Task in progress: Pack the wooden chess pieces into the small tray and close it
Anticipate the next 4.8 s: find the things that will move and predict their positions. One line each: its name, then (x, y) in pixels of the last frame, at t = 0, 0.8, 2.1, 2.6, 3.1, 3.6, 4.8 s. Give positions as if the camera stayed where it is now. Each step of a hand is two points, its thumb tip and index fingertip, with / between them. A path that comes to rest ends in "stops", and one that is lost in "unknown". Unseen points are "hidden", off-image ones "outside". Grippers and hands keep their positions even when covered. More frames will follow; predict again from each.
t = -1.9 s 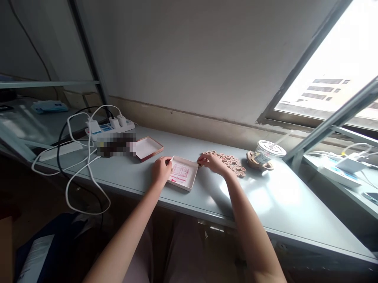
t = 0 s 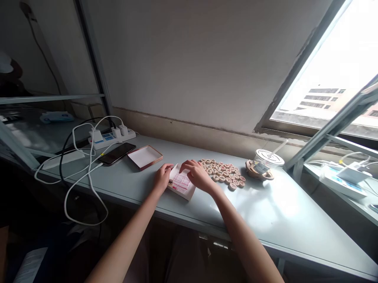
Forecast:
folded red-printed chessboard sheet: (181, 181) (179, 181) (217, 215) (188, 185) (175, 182) (181, 181) (181, 181)
left hand: (169, 169)/(173, 166) (167, 172)/(170, 165) (165, 165)/(169, 160) (160, 164)/(160, 158) (172, 171)/(169, 163) (179, 170)/(179, 159) (181, 164)/(184, 168)
right hand: (189, 174)/(179, 173) (206, 180)/(203, 177) (216, 201)/(216, 193) (190, 170)/(190, 171) (181, 174)/(179, 169) (196, 165)/(196, 163) (184, 170)/(184, 168)

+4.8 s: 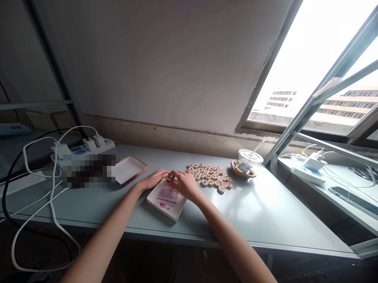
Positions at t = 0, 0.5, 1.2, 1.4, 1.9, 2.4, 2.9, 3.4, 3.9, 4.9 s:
small cardboard tray: (167, 200) (170, 198) (174, 201) (173, 200) (173, 198) (173, 198) (173, 199) (173, 199) (173, 197) (171, 192)
round wooden chess piece: (168, 180) (166, 182) (163, 184) stops
round wooden chess piece: hidden (192, 177) (170, 184) stops
round wooden chess piece: hidden hidden hidden hidden hidden (186, 172) (179, 185) (177, 185) stops
left hand: (168, 174)/(171, 178) (170, 180)/(172, 179) (171, 179)/(171, 180) (172, 179)/(173, 180) (173, 183)/(173, 181) (173, 183)/(172, 182) (173, 183)/(172, 182) (173, 181)/(172, 180) (174, 175)/(173, 177) (171, 178)/(168, 175)
right hand: (171, 180)/(171, 177) (194, 182)/(192, 179) (173, 186)/(174, 184) (179, 180)/(178, 181) (193, 175)/(192, 172) (185, 176)/(187, 177) (181, 188)/(183, 185) (180, 186)/(180, 183) (183, 177)/(181, 177) (179, 179)/(179, 177)

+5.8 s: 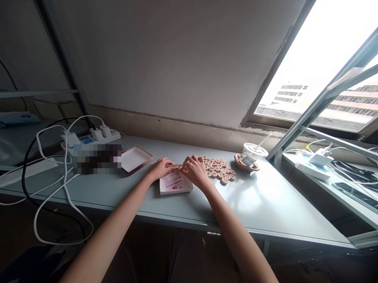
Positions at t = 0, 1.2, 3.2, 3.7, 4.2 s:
right hand: (182, 168)/(184, 170) (197, 166)/(199, 164) (111, 277)/(119, 248) (121, 264)/(123, 242) unknown

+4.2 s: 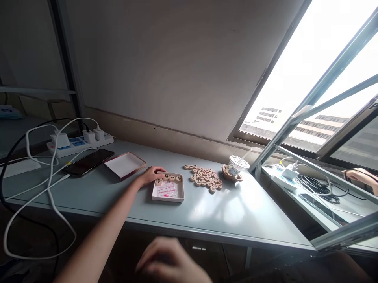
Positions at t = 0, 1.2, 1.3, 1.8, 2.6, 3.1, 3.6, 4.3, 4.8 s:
round wooden chess piece: hidden (170, 183) (160, 183) stops
round wooden chess piece: hidden hidden hidden (197, 186) (173, 183) (166, 183) stops
round wooden chess piece: hidden hidden hidden hidden hidden hidden (193, 181) (178, 183) (177, 184)
left hand: (165, 176)/(167, 174) (167, 175)/(168, 174) (168, 178)/(168, 174) (167, 182)/(167, 175) (167, 180)/(167, 174) (173, 177)/(170, 172) (173, 181)/(171, 175) (172, 181)/(170, 175) (168, 171)/(167, 173)

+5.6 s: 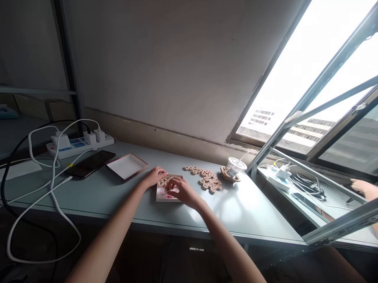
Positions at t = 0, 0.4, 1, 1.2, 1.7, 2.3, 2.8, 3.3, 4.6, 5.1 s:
round wooden chess piece: (167, 186) (159, 189) stops
round wooden chess piece: hidden hidden hidden (198, 188) (168, 189) hidden hidden hidden hidden hidden
left hand: (168, 173)/(167, 175) (168, 175)/(167, 176) (167, 176)/(167, 176) (167, 175)/(167, 176) (168, 177)/(168, 175) (170, 189)/(171, 175) (169, 186)/(170, 176) (170, 182)/(170, 176) (175, 189)/(175, 176) (175, 189)/(174, 176)
right hand: (170, 191)/(169, 188) (171, 182)/(170, 183) (200, 188)/(197, 187) (198, 186)/(197, 185) (167, 193)/(167, 188) (206, 190)/(204, 185) (179, 192)/(181, 189) (172, 192)/(174, 191) (181, 191)/(182, 190) (183, 192)/(183, 196)

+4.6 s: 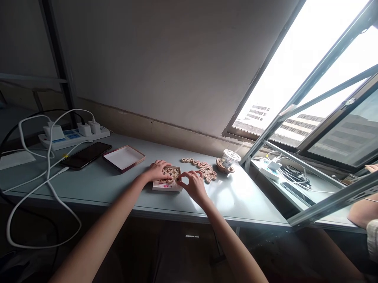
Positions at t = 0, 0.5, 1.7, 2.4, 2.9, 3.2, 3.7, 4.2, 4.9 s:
round wooden chess piece: hidden hidden (191, 178) (160, 183) (157, 184) stops
round wooden chess piece: hidden hidden hidden (196, 181) (196, 184) (196, 186) (168, 184) (164, 185) (164, 185)
left hand: (172, 179)/(172, 167) (172, 179)/(172, 167) (164, 160)/(163, 164) (168, 168)/(168, 166) stops
right hand: (178, 180)/(179, 180) (180, 181)/(180, 185) (190, 180)/(187, 175) (161, 186)/(159, 181) (182, 181)/(180, 175) (198, 187)/(196, 183) (170, 184)/(172, 181) (170, 186)/(171, 186) (192, 174)/(191, 173)

